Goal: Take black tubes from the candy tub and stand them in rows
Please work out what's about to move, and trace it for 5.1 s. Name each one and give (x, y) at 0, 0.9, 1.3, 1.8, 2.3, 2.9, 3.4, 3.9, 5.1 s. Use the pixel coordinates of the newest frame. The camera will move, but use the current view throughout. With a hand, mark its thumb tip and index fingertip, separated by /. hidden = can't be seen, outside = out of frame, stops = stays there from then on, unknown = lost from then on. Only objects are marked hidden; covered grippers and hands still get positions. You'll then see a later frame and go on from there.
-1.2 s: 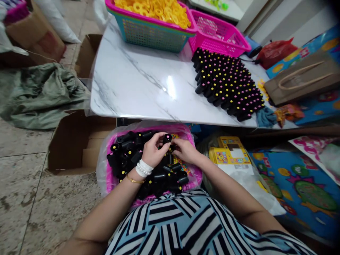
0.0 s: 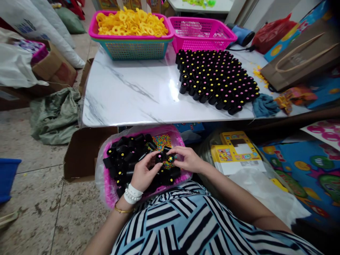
black tube with pink dot: (159, 157) (163, 168) (162, 171) (163, 169) hidden hidden hidden hidden hidden
black tube with yellow dot: (171, 159) (160, 152) (161, 150) (161, 147) (162, 141) (160, 142) (166, 149) (165, 149) hidden
black tube with pink dot: hidden hidden hidden hidden hidden hidden (155, 161) (154, 162) (159, 145)
left hand: (162, 164)/(160, 154) (165, 172)/(165, 164) (165, 177)/(167, 168) (162, 174)/(165, 165) (157, 161)/(158, 155) (154, 166)/(155, 159) (158, 164)/(159, 157) (156, 164)/(158, 156) (156, 151)/(155, 145)
right hand: (175, 162)/(167, 156) (165, 153)/(160, 149) (158, 149)/(158, 148) (163, 152)/(162, 144) (163, 145)/(161, 138) (160, 145)/(158, 139) (171, 151)/(167, 144) (169, 152)/(163, 145) (158, 148)/(154, 142)

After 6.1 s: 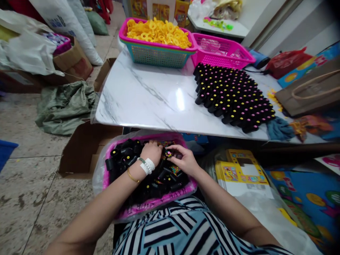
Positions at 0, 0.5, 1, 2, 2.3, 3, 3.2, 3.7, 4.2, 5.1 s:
black tube with pink dot: (169, 154) (218, 121) stops
black tube with yellow dot: hidden hidden (166, 152) (170, 155) (208, 133) hidden hidden hidden hidden hidden
black tube with yellow dot: hidden hidden hidden hidden hidden (159, 151) (161, 151) (211, 130) hidden hidden
left hand: (159, 151)/(160, 150) (162, 151)/(160, 150) (157, 161)/(157, 155) (157, 161)/(159, 158) (159, 158)/(163, 153) (156, 171)/(158, 172) (156, 171)/(159, 170) (160, 165)/(164, 161) (165, 160)/(162, 149) (158, 162)/(158, 159)
right hand: (169, 159)/(167, 150) (225, 125)/(229, 126) (173, 155)/(169, 150) (170, 160)/(168, 153) (206, 138)/(210, 132) (160, 155)/(160, 153) (160, 155)/(160, 147) (208, 132)/(213, 130) (168, 161)/(166, 150) (165, 157)/(162, 147)

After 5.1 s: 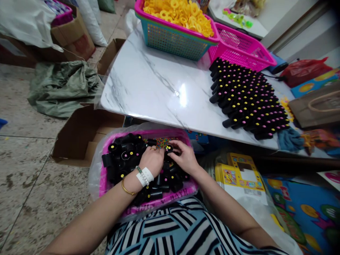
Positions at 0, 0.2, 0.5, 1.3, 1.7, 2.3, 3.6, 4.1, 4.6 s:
black tube with yellow dot: (169, 149) (174, 152) (205, 148) hidden hidden hidden hidden hidden hidden
black tube with pink dot: hidden hidden (167, 155) (173, 154) (166, 150) hidden (223, 121) stops
black tube with pink dot: hidden hidden hidden hidden hidden hidden (168, 149) (167, 156) (160, 152)
left hand: (163, 158)/(162, 155) (165, 159)/(167, 150) (165, 158)/(168, 151) (172, 157)/(173, 152) (161, 157)/(157, 161) (155, 154)/(156, 161) (168, 152)/(168, 146) (159, 154)/(167, 143) (152, 148)/(157, 146)
right hand: (171, 154)/(169, 143) (175, 156)/(174, 147) (204, 152)/(209, 142) (180, 161)/(179, 148) (168, 154)/(168, 150) (164, 155)/(163, 157) (202, 144)/(203, 145) (169, 161)/(170, 156) (160, 156)/(159, 151)

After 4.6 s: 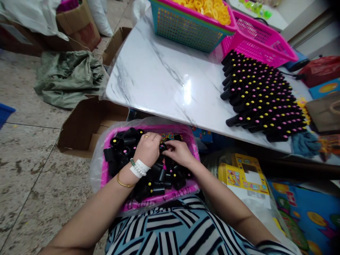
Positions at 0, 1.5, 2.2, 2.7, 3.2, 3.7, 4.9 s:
black tube with pink dot: (164, 148) (165, 147) (272, 149) hidden hidden hidden hidden
black tube with pink dot: hidden (158, 130) (165, 137) (175, 144) (172, 145) (166, 145) (307, 144)
left hand: (156, 143)/(161, 142) (162, 135)/(156, 130) (168, 140)/(164, 132) (177, 149)/(172, 141) (174, 149)/(170, 146) (151, 136)/(151, 136) (171, 146)/(173, 138)
right hand: (164, 152)/(163, 147) (166, 153)/(165, 149) (265, 151)/(272, 146) (286, 153)/(285, 149) (172, 150)/(167, 143) (165, 151)/(167, 148) (303, 144)/(311, 142)

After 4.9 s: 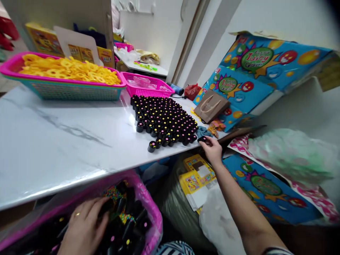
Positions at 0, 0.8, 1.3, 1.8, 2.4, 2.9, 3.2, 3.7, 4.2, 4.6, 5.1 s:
black tube with yellow dot: (106, 208) (113, 206) (117, 205) (112, 203) (109, 210) (106, 217) (149, 196) (203, 138) (189, 164) (157, 201) (205, 136)
black tube with pink dot: hidden hidden hidden hidden hidden hidden (94, 215) (106, 208) stops
right hand: (201, 141)/(204, 137) (205, 130)/(203, 128) (175, 170)/(171, 164) (107, 205)/(108, 196) (97, 215)/(98, 218) (111, 221)/(104, 211) (150, 204)/(146, 191) (203, 139)/(204, 133) (192, 170)/(189, 161) (159, 205)/(155, 193) (205, 138)/(206, 133)

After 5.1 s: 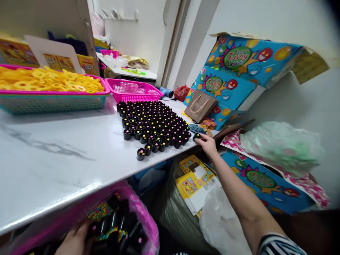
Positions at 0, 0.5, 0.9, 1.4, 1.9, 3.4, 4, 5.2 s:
black tube with yellow dot: (197, 137) (190, 135) hidden hidden hidden hidden hidden hidden
black tube with pink dot: (93, 229) (87, 234) (80, 240) outside (69, 254) (194, 136) stops
black tube with pink dot: hidden hidden hidden hidden hidden hidden (85, 237) (110, 238)
right hand: (196, 139)/(198, 134) (197, 142)/(198, 138) (89, 243)/(82, 229) (74, 251)/(60, 246) (83, 246)/(74, 244) (196, 148)/(198, 142) (87, 243)/(76, 239) (111, 252)/(107, 232)

